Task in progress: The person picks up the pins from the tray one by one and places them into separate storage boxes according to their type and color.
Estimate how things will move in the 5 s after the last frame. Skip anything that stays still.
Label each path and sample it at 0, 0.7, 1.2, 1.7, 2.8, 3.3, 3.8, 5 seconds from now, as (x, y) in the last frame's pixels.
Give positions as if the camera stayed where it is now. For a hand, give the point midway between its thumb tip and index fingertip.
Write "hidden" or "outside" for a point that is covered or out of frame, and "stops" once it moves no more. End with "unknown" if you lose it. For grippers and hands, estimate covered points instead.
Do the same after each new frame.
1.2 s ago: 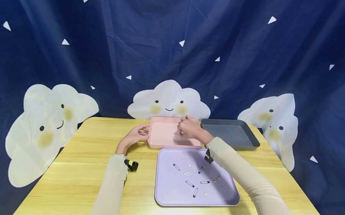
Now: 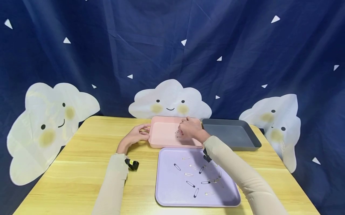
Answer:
right hand: (183, 135) (183, 135) (182, 134) (179, 143) (178, 167) stops

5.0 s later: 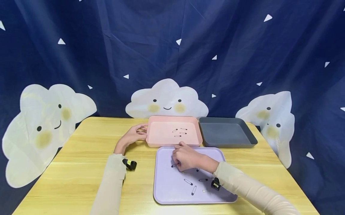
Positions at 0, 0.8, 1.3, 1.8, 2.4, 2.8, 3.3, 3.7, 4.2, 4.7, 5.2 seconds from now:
black safety pin: (175, 165) (175, 165) (175, 162) (176, 150) (175, 134) (172, 130) (171, 129) (170, 131) (168, 132) stops
right hand: (177, 167) (179, 166) (179, 163) (180, 152) (178, 136) (175, 132) (173, 131) (173, 133) (171, 134) (166, 133) (165, 130)

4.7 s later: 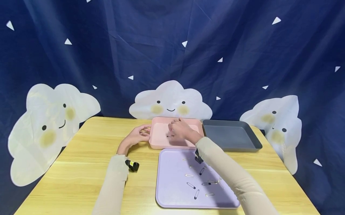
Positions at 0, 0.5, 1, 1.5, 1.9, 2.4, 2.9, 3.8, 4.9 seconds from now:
black safety pin: (202, 171) (202, 171) (202, 171) (202, 171) (202, 171) (202, 171) (201, 170) (197, 166) (182, 124)
right hand: (170, 135) (168, 131) (174, 135) (186, 154) (198, 165) (204, 170) (204, 170) (200, 165) (183, 125)

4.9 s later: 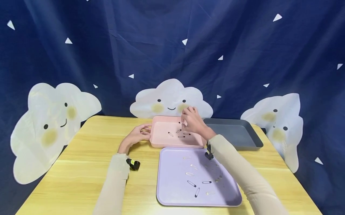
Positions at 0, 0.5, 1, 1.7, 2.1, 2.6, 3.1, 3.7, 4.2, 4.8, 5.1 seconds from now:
black safety pin: (182, 122) (171, 127) (165, 131) (162, 136) stops
right hand: (183, 124) (172, 127) (166, 132) (161, 134) (163, 133) (170, 134) (181, 149) (192, 168) (198, 184) (201, 189) (201, 189)

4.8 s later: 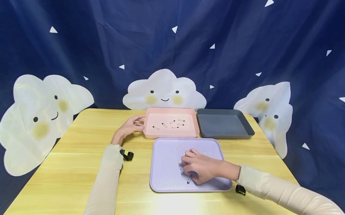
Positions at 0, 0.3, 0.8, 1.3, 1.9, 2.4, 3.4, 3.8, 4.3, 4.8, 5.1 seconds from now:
black safety pin: (189, 179) (189, 179) (188, 179) (187, 179) (185, 180) (183, 175) (183, 131) (184, 124) stops
right hand: (193, 178) (192, 178) (191, 177) (191, 178) (190, 178) (188, 175) (187, 133) (188, 125) (190, 126) (189, 128) (188, 129)

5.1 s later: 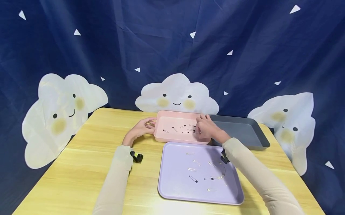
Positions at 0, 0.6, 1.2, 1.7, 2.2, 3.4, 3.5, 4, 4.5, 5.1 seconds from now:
right hand: (200, 135) (200, 135) (199, 134) (198, 144) (198, 161) (196, 179) (195, 180) (197, 179) stops

